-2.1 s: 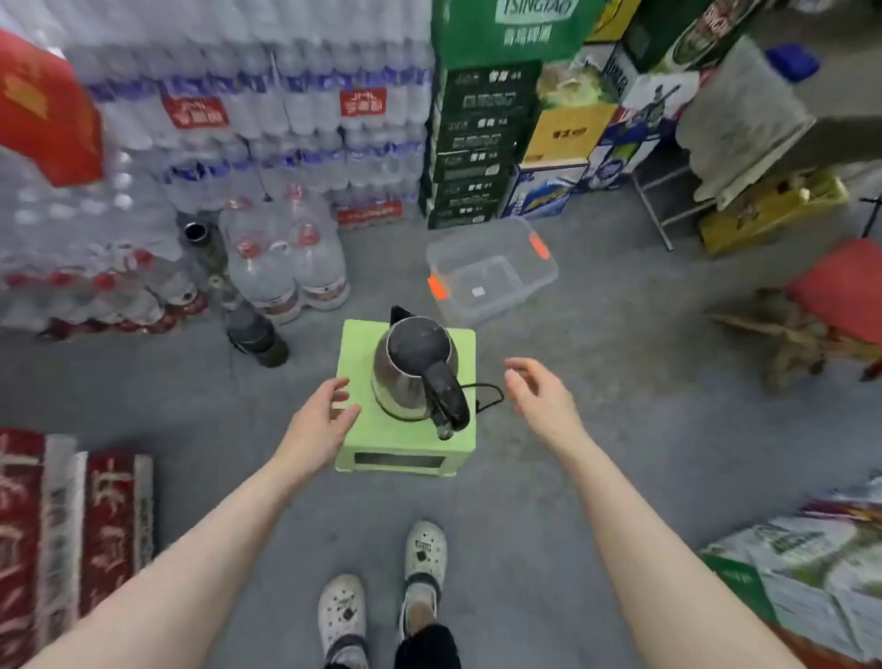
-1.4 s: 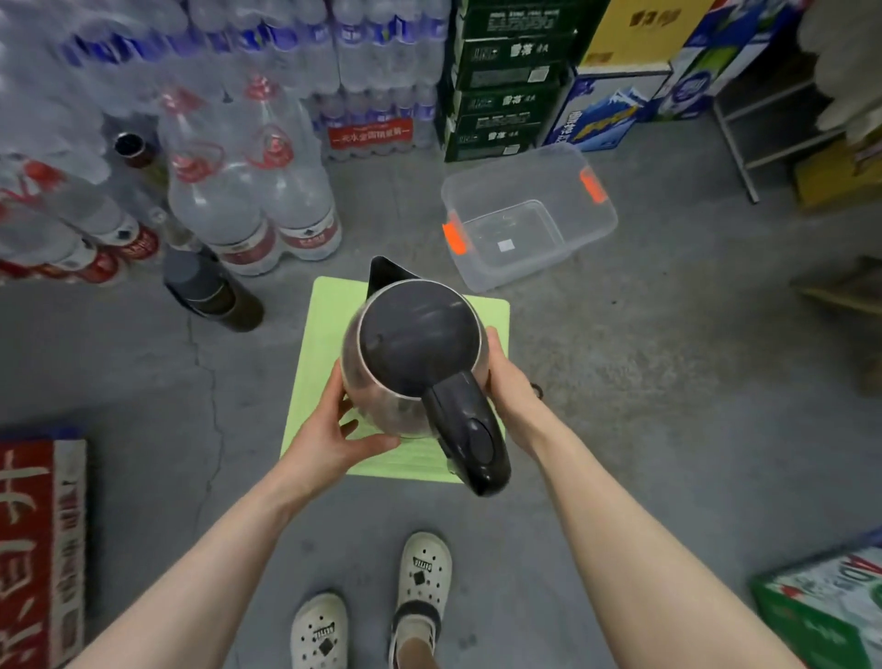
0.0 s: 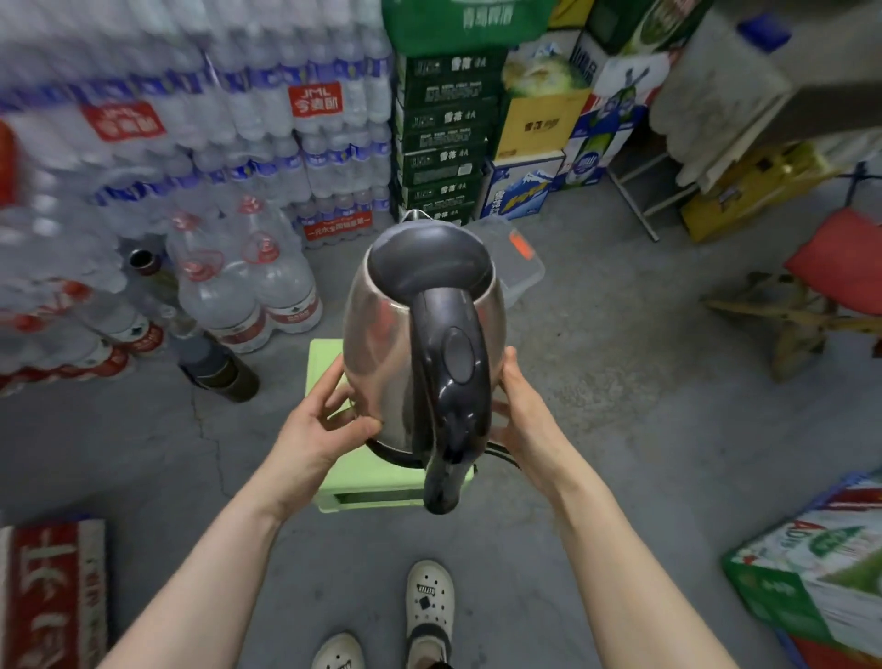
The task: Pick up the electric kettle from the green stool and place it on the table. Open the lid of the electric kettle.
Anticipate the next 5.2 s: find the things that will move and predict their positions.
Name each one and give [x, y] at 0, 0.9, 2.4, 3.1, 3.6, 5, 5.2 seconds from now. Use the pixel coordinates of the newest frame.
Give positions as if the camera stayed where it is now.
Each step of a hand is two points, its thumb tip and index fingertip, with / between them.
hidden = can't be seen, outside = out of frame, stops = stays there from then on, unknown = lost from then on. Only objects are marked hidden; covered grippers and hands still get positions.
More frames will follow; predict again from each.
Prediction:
stainless steel electric kettle: [425, 338] hidden outside outside outside outside outside
black kettle base with cord: [402, 452] hidden outside outside outside outside outside

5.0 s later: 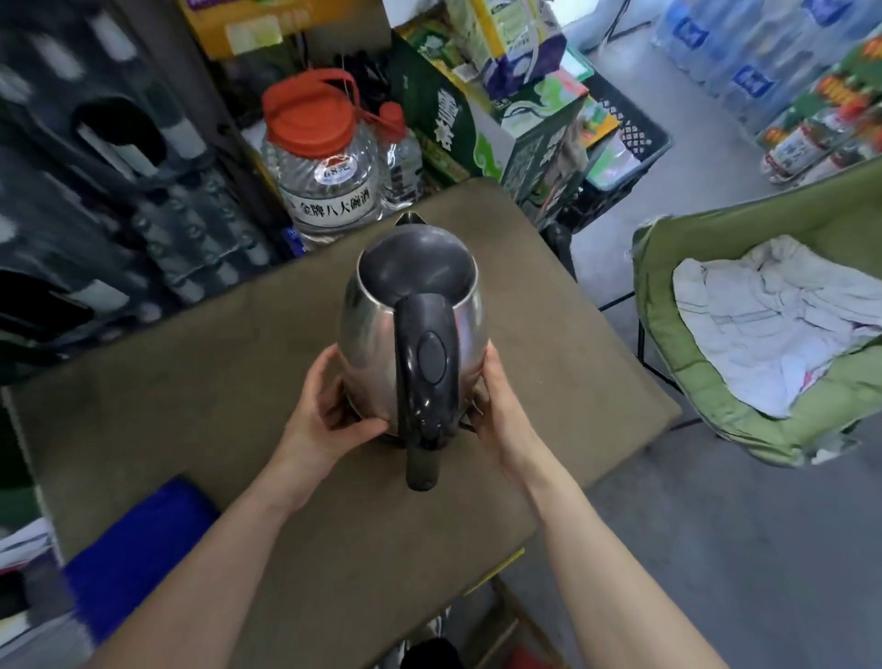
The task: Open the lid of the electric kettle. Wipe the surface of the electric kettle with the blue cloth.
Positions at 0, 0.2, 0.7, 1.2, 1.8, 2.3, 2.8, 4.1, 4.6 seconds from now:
stainless steel electric kettle: [413, 338] [414, 281] [420, 275] [417, 277] [421, 270] [413, 253] [351, 460] [311, 553] [311, 553]
black kettle base with cord: [400, 433] [401, 378] hidden hidden [409, 337] stops
blue cloth: [138, 555] [138, 555] [138, 555] [138, 555] [138, 555] [138, 555] [138, 555] [174, 625] outside
left hand: [388, 429]/[344, 343] [390, 371]/[345, 289] [406, 356]/[368, 276] [384, 358]/[354, 283] [413, 325]/[351, 233] [408, 317]/[337, 216] [356, 531]/[298, 407] [186, 630]/[165, 568] outside
right hand: [474, 343]/[451, 338] [469, 283]/[440, 303] [479, 279]/[458, 272] [448, 271]/[462, 247] [488, 281]/[508, 230] [499, 254]/[525, 234] [458, 454]/[488, 428] [339, 660]/[355, 622] outside

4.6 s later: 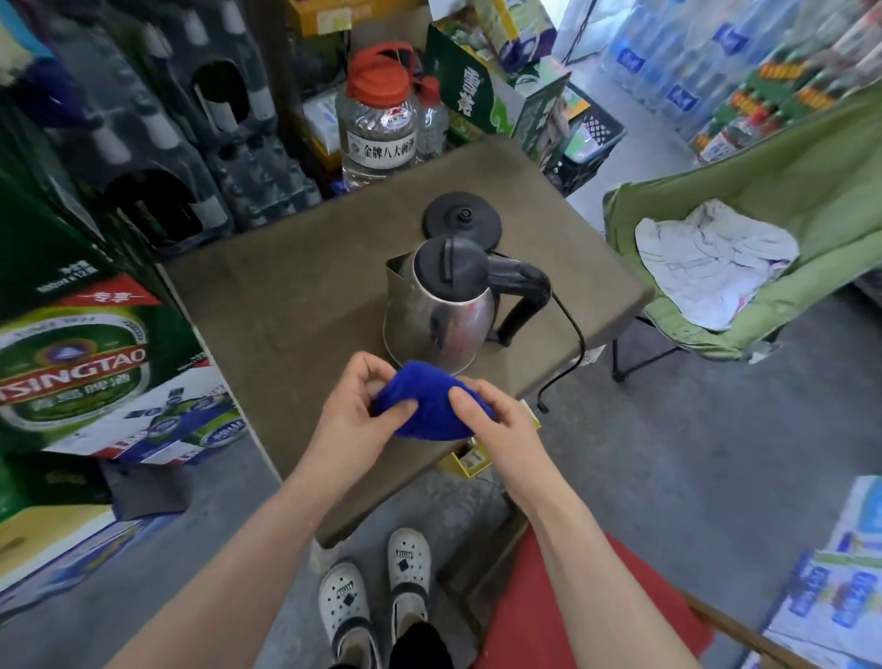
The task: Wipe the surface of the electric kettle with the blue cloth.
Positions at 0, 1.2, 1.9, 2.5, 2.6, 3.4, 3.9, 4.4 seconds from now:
blue cloth: [430, 403] [497, 320] [488, 314] [491, 288] [484, 255] [449, 263] [450, 268] [480, 260]
left hand: [419, 408]/[396, 388] [465, 320]/[427, 234] [463, 324]/[427, 246] [461, 328]/[430, 248] [461, 328]/[430, 248] [465, 327]/[428, 250] [458, 318]/[429, 250] [452, 291]/[418, 228]
right hand: [455, 391]/[442, 402] [496, 324]/[510, 301] [489, 318]/[494, 298] [497, 294]/[494, 272] [483, 258]/[478, 242] [468, 301]/[453, 271] [471, 306]/[461, 283] [476, 245]/[473, 225]

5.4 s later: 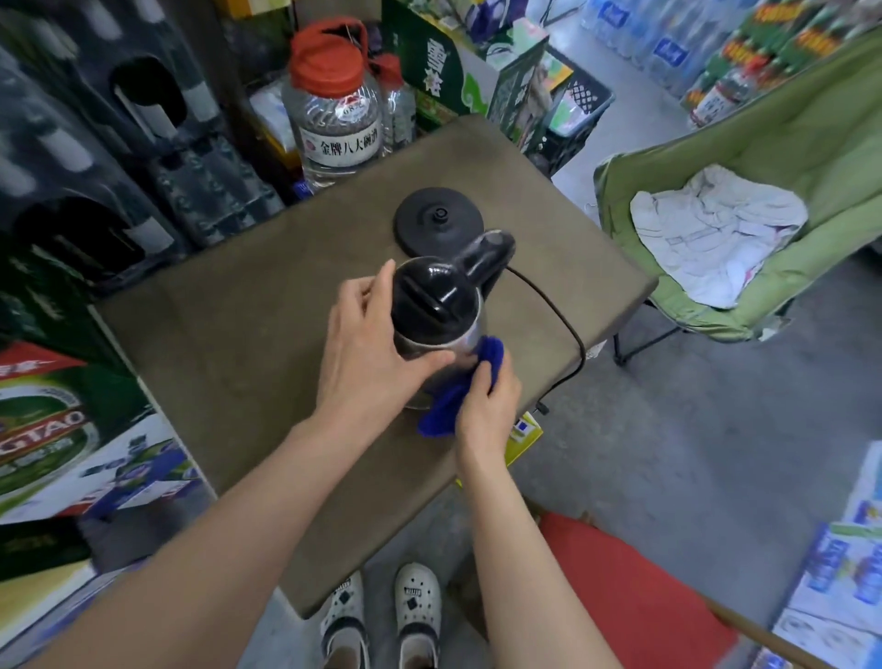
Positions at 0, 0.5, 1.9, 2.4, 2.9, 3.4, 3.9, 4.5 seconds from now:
stainless steel electric kettle: [433, 328] [418, 318] [401, 342] [399, 348] [403, 337] [410, 344] [409, 344] [401, 340]
blue cloth: [462, 388] [448, 392] [434, 403] [422, 412] [438, 382] [435, 410] [464, 350] [450, 339]
left hand: [453, 355]/[389, 259] [432, 320]/[385, 230] [420, 365]/[386, 252] [409, 374]/[364, 276] [403, 355]/[354, 275] stops
right hand: [484, 366]/[491, 347] [459, 363]/[461, 346] [460, 384]/[472, 349] [431, 410]/[452, 364] [431, 382]/[457, 336] [454, 384]/[462, 365] [471, 320]/[478, 295] [446, 312]/[443, 285]

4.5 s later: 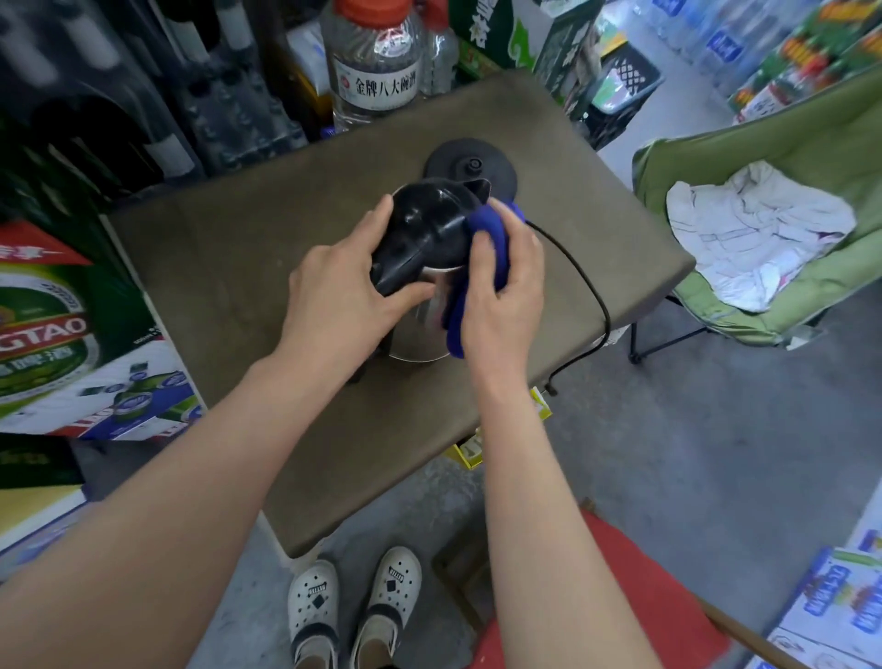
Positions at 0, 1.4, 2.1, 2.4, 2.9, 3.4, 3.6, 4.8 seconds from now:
stainless steel electric kettle: [427, 265] [415, 254] [425, 299] [419, 310] [414, 317] [410, 294] [407, 278] [420, 310]
blue cloth: [480, 269] [451, 293] [485, 318] [490, 347] [501, 348] [485, 315] [477, 296] [475, 294]
left hand: [433, 285]/[384, 187] [408, 256]/[369, 179] [375, 309]/[386, 218] [360, 308]/[392, 223] [335, 284]/[390, 233] [422, 304]/[333, 243] [394, 274]/[351, 204] [454, 339]/[338, 264]
right hand: [480, 236]/[479, 209] [453, 293]/[490, 255] [507, 271]/[504, 259] [509, 302]/[497, 290] [520, 310]/[507, 293] [484, 279]/[470, 253] [484, 250]/[468, 233] [478, 250]/[463, 264]

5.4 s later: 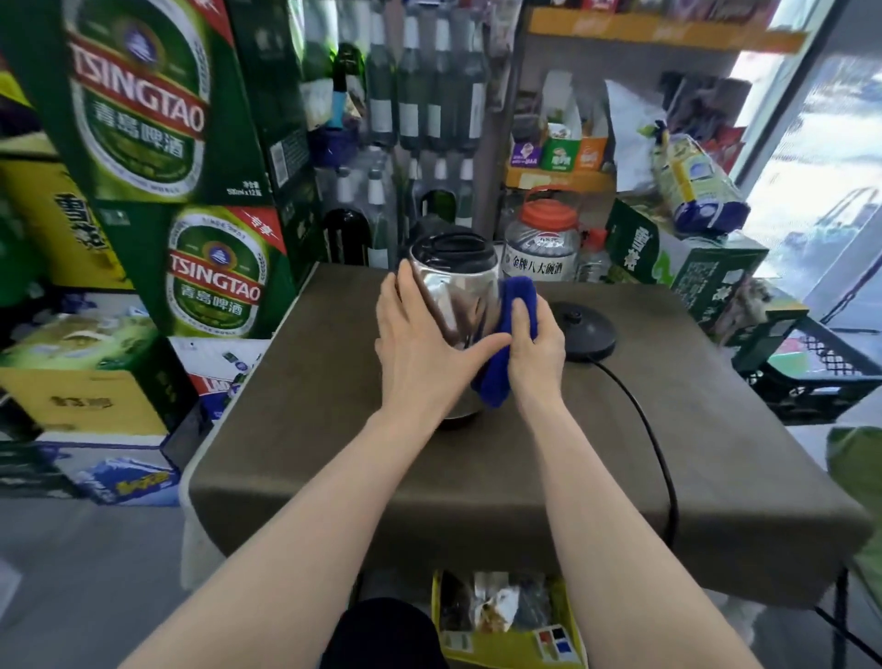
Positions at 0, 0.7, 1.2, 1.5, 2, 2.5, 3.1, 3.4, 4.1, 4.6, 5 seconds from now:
stainless steel electric kettle: [453, 317] [427, 344] [406, 349] [400, 349] [391, 352] [416, 335] [418, 333] [420, 331] [418, 331] [411, 331] [392, 335]
blue cloth: [507, 338] [476, 419] [465, 418] [463, 334] [523, 290] [513, 310] [494, 296] [461, 246] [557, 333] [518, 379] [422, 461]
left hand: [506, 328]/[404, 257] [429, 327]/[384, 263] [390, 328]/[365, 279] [374, 330]/[361, 275] [368, 313]/[297, 272] [433, 323]/[361, 255] [438, 332]/[370, 244] [439, 331]/[370, 244] [435, 331]/[371, 244] [421, 331]/[369, 242] [362, 320]/[346, 264]
right hand: [513, 303]/[504, 297] [495, 385]/[492, 372] [485, 375]/[474, 372] [473, 306]/[466, 285] [535, 247]/[527, 232] [496, 252]/[488, 252] [472, 237]/[468, 234] [460, 234]/[465, 227] [555, 269]/[541, 280] [539, 319]/[512, 322] [425, 414]/[414, 402]

